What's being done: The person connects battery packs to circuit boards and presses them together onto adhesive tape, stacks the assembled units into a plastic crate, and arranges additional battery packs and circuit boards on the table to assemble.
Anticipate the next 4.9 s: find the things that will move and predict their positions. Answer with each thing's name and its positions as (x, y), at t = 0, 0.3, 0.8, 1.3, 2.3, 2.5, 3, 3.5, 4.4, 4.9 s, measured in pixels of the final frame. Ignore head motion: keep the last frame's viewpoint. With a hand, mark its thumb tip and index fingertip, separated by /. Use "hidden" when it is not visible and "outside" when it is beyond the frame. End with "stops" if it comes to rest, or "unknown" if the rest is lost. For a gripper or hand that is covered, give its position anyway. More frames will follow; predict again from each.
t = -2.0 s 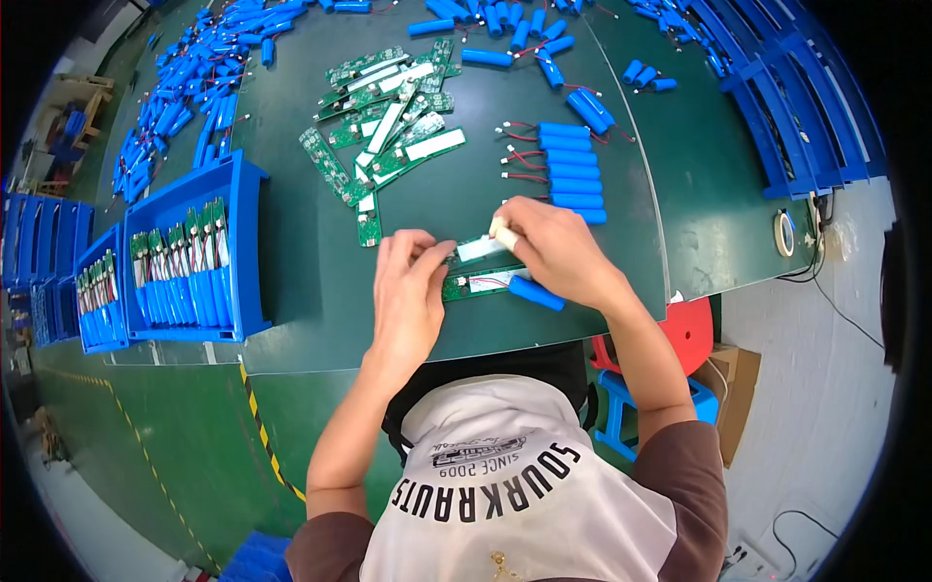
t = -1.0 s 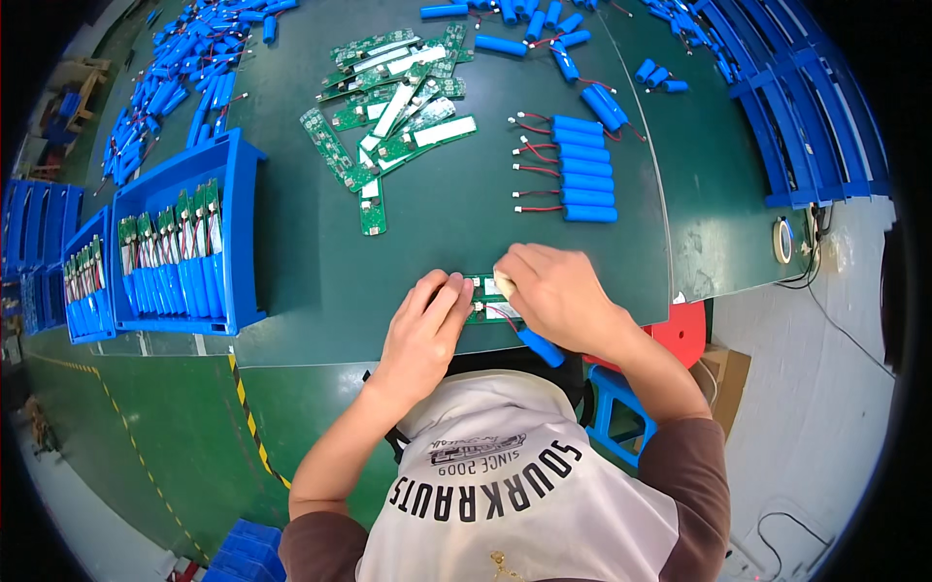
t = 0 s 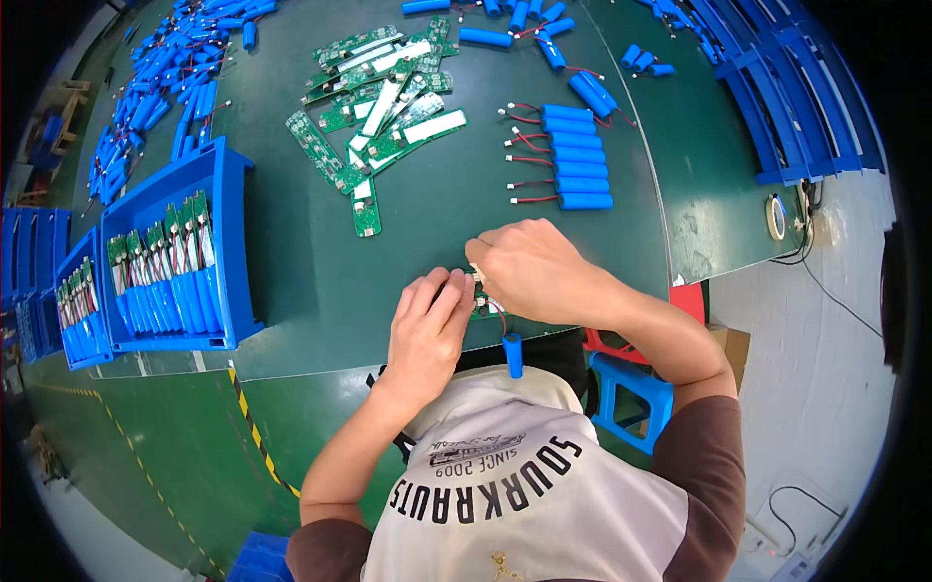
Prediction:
green circuit board: (484, 306) (484, 306) (506, 299) (501, 303) stops
blue battery pack: (513, 355) (513, 355) (520, 343) (545, 284) (558, 301) stops
green circuit board: (478, 285) (479, 287) (506, 275) (498, 279) (491, 283) stops
blue battery pack: hidden hidden (549, 261) (540, 259) (552, 283) stops
green circuit board: (418, 132) (418, 132) (418, 132) (418, 132) (457, 168) (496, 246) (472, 261) (473, 263) (489, 259) (489, 259)
blue battery pack: (585, 201) (585, 201) (585, 201) (585, 201) (582, 193) hidden hidden hidden (551, 263) (551, 263)
green circuit board: hidden hidden hidden hidden hidden (387, 151) (387, 151) (387, 151) (434, 160) (488, 231)
left hand: (466, 307)/(470, 278) (467, 306)/(470, 279) (463, 299)/(467, 274) (456, 299)/(464, 276) (432, 172)/(426, 160) (469, 248)/(469, 235) (454, 283)/(453, 250) (454, 282)/(460, 253) (413, 189)/(414, 181) (477, 216)/(480, 196)
right hand: (493, 274)/(496, 266) (492, 283)/(493, 268) (518, 362)/(528, 338) (528, 301)/(533, 245) (557, 185)/(555, 175) (525, 219)/(523, 211) (488, 249)/(487, 241) (483, 249)/(481, 239) (539, 175)/(537, 162) (497, 218)/(496, 204)

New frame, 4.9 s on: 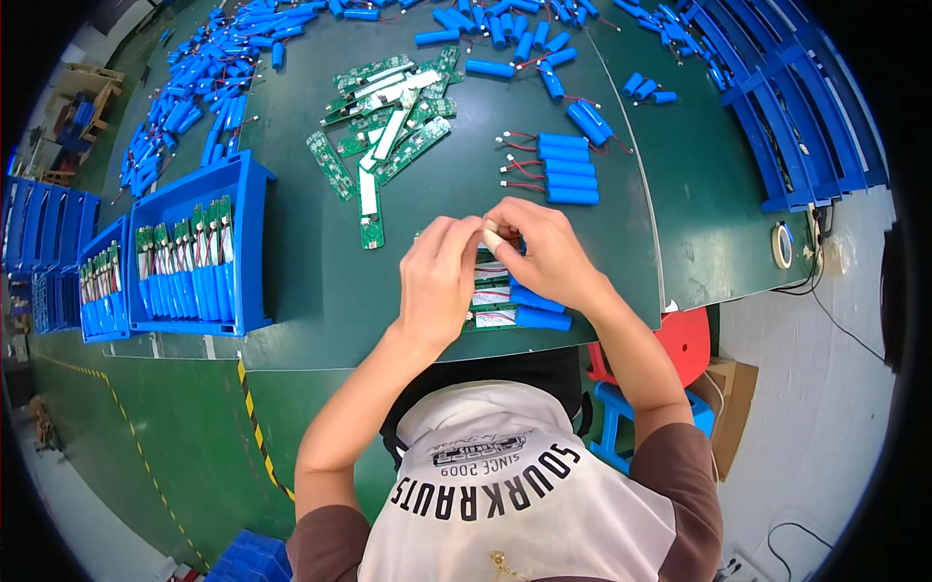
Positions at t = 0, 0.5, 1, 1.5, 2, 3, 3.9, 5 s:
green circuit board: (370, 211) (370, 211) (370, 211) (367, 216) (478, 232) (464, 236) (478, 235) (478, 235)
blue battery pack: (572, 196) (572, 196) (572, 196) (556, 203) (539, 210) hidden (530, 237) (530, 237)
green circuit board: (390, 131) (390, 131) (390, 131) (390, 131) (390, 131) (390, 131) (390, 131) (472, 165)
blue battery pack: (571, 182) (571, 182) (571, 182) (571, 182) (571, 182) (571, 182) hidden (531, 194)
left hand: (473, 236)/(476, 217) (449, 278)/(449, 254) (452, 280)/(455, 253) (369, 251)/(346, 221) (435, 217)/(444, 207) (448, 261)/(452, 231) (398, 173)/(395, 159) (455, 146)/(424, 125)
right hand: (493, 239)/(493, 226) (488, 251)/(488, 243) (480, 253)/(480, 245) (532, 187)/(527, 176) (513, 207)/(510, 192) (487, 230)/(482, 222) (539, 169)/(543, 161) (497, 198)/(491, 183)

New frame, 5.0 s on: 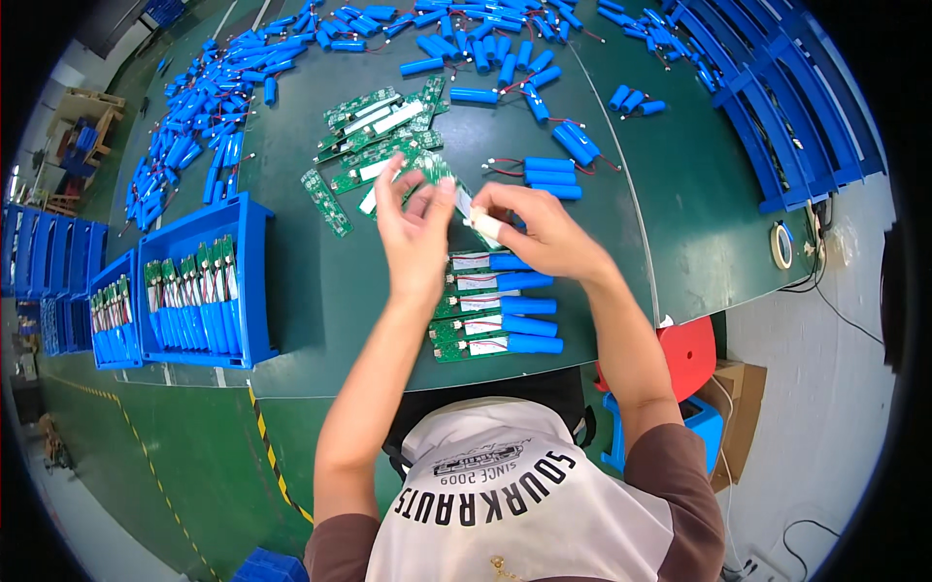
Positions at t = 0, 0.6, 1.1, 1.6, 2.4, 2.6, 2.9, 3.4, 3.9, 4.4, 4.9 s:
green circuit board: (457, 198) (455, 240) (458, 249) (457, 250) (468, 246) stops
blue battery pack: (517, 223) hidden hidden hidden (523, 245) stops
green circuit board: (406, 183) (406, 183) (406, 183) (406, 183) (433, 174) (439, 172) (468, 215) (454, 225) (454, 228) (468, 226) (468, 226)
green circuit board: hidden (385, 183) (385, 183) (385, 183) (385, 183) (385, 183) (385, 183) (385, 183) (385, 183) (412, 177) (440, 172)
blue battery pack: (550, 178) (550, 178) (550, 178) (550, 178) (550, 178) (550, 178) (550, 178) (550, 178) (550, 178) (562, 177) (573, 177)
left hand: (442, 178)/(412, 157) (431, 251)/(435, 232) (443, 271)/(451, 243) (445, 278)/(452, 247) (414, 174)/(413, 162) (427, 174)/(415, 166) (427, 217)/(421, 203) (446, 248)/(446, 225) (447, 248)/(450, 226) (388, 169)/(384, 151) (439, 180)/(417, 156)
right hand: (486, 227)/(479, 212) (480, 232)/(479, 224) (478, 241)/(476, 237) (478, 243)/(474, 235) (511, 191)/(508, 184) (513, 181)/(509, 170) (504, 195)/(500, 187) (477, 220)/(474, 218) (473, 221)/(473, 215) (516, 174)/(510, 163) (508, 172)/(503, 159)

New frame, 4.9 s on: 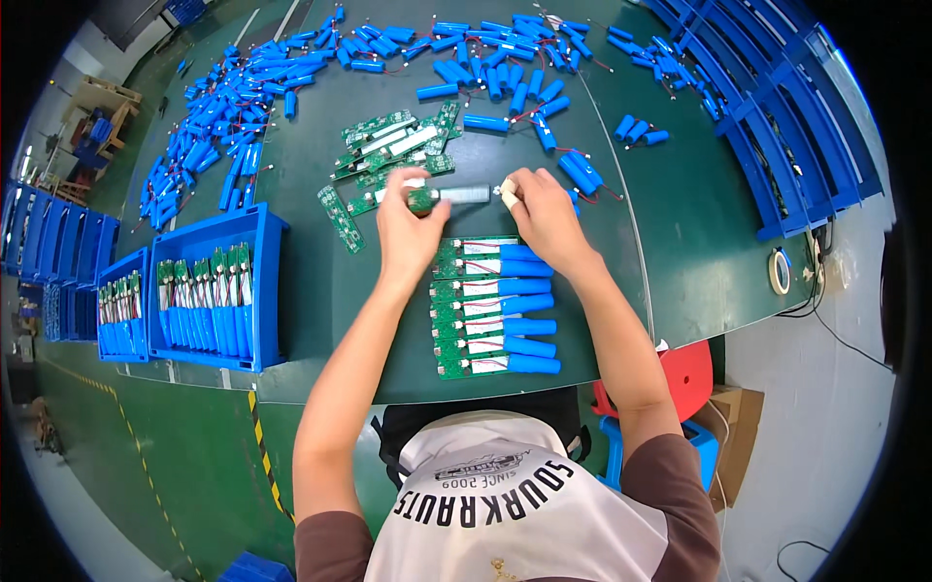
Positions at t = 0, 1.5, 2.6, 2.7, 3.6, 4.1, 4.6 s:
green circuit board: (449, 196) (457, 231) (475, 230) stops
blue battery pack: (574, 205) hidden (521, 236) stops
green circuit board: (371, 199) (371, 199) (475, 209) (477, 212) (446, 200) stops
left hand: (447, 203)/(427, 180) (453, 247)/(458, 232) (458, 219)/(464, 207) (469, 213)/(472, 202) (432, 213)/(429, 192) (453, 235)/(454, 213) (454, 243)/(458, 220)
right hand: (513, 199)/(509, 186) (474, 226)/(468, 217) (504, 189)/(502, 181) (509, 188)/(507, 181) (489, 196)/(487, 191) (481, 211)/(478, 204) (483, 216)/(480, 211)

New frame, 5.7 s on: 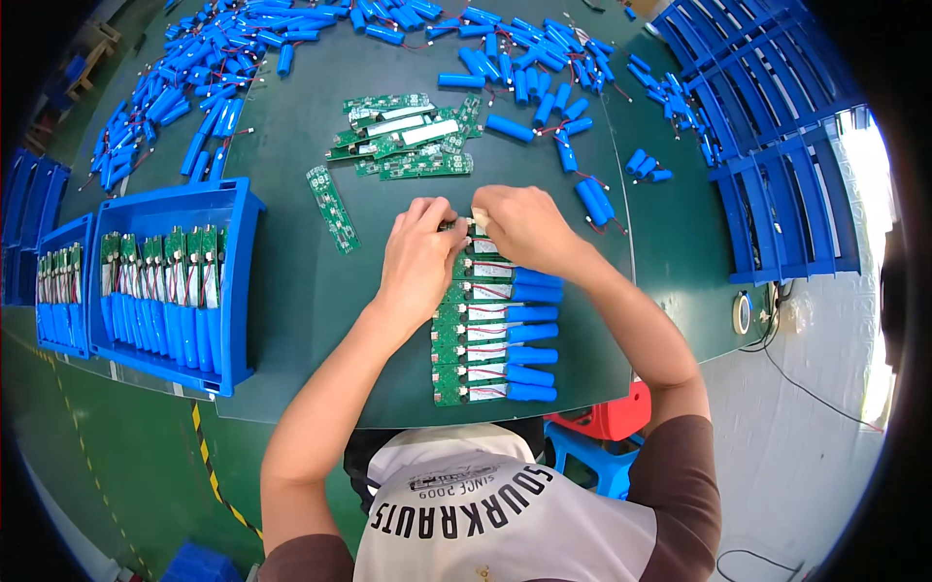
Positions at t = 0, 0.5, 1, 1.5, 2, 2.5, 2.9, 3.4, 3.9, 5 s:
green circuit board: (470, 226) (473, 228) (474, 228) (490, 229) stops
green circuit board: (333, 208) (333, 208) (333, 208) (419, 210) (525, 219) (552, 216) (552, 216) (485, 208) (469, 210) (461, 210)
blue battery pack: (590, 204) (590, 204) (590, 204) (578, 193) (588, 231) hidden hidden hidden hidden (540, 205)
left hand: (458, 242)/(463, 228) (461, 238)/(463, 232) (450, 240)/(457, 221) (317, 207)/(321, 201) (483, 172)/(486, 162) (507, 186)/(507, 173) (432, 191)/(434, 171) (444, 218)/(451, 200) (451, 221)/(454, 204) (449, 215)/(455, 208)
right hand: (490, 218)/(485, 212) (492, 219)/(488, 214) (499, 217)/(488, 199) (582, 225)/(586, 213) (588, 196)/(586, 182) (515, 182)/(513, 164) (516, 178)/(508, 174) (487, 198)/(478, 185) (480, 200)/(475, 183) (471, 203)/(467, 184)

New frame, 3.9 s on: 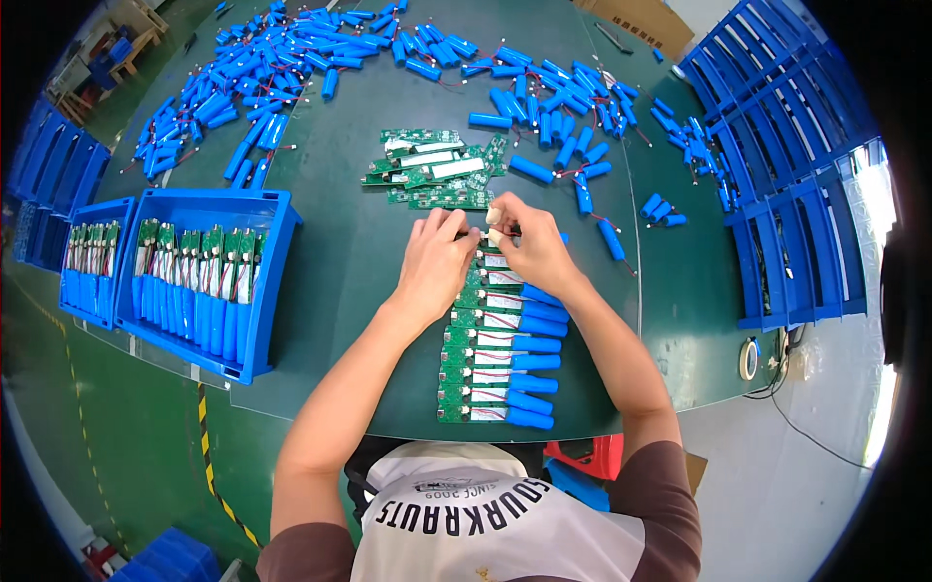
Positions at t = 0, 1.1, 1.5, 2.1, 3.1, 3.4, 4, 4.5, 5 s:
green circuit board: (485, 242) (479, 241) (505, 245) stops
blue battery pack: (610, 240) (610, 240) (618, 236) (610, 239) (577, 232) hidden hidden hidden hidden
green circuit board: hidden hidden hidden hidden hidden (461, 172) (486, 213) (494, 222) (486, 228)
left hand: (471, 251)/(476, 235) (470, 245)/(476, 239) (465, 235)/(460, 225) (561, 224)/(563, 214) (461, 200)/(463, 180) (455, 166)/(453, 160) (458, 217)/(473, 203) (455, 238)/(472, 216) (464, 245)/(478, 223)
right hand: (500, 233)/(495, 217) (491, 235)/(488, 217) (620, 240)/(633, 225) (609, 234)/(618, 210) (551, 219)/(555, 217) (545, 197)/(548, 187) (510, 209)/(511, 199) (520, 207)/(517, 199) (501, 220)/(501, 214)

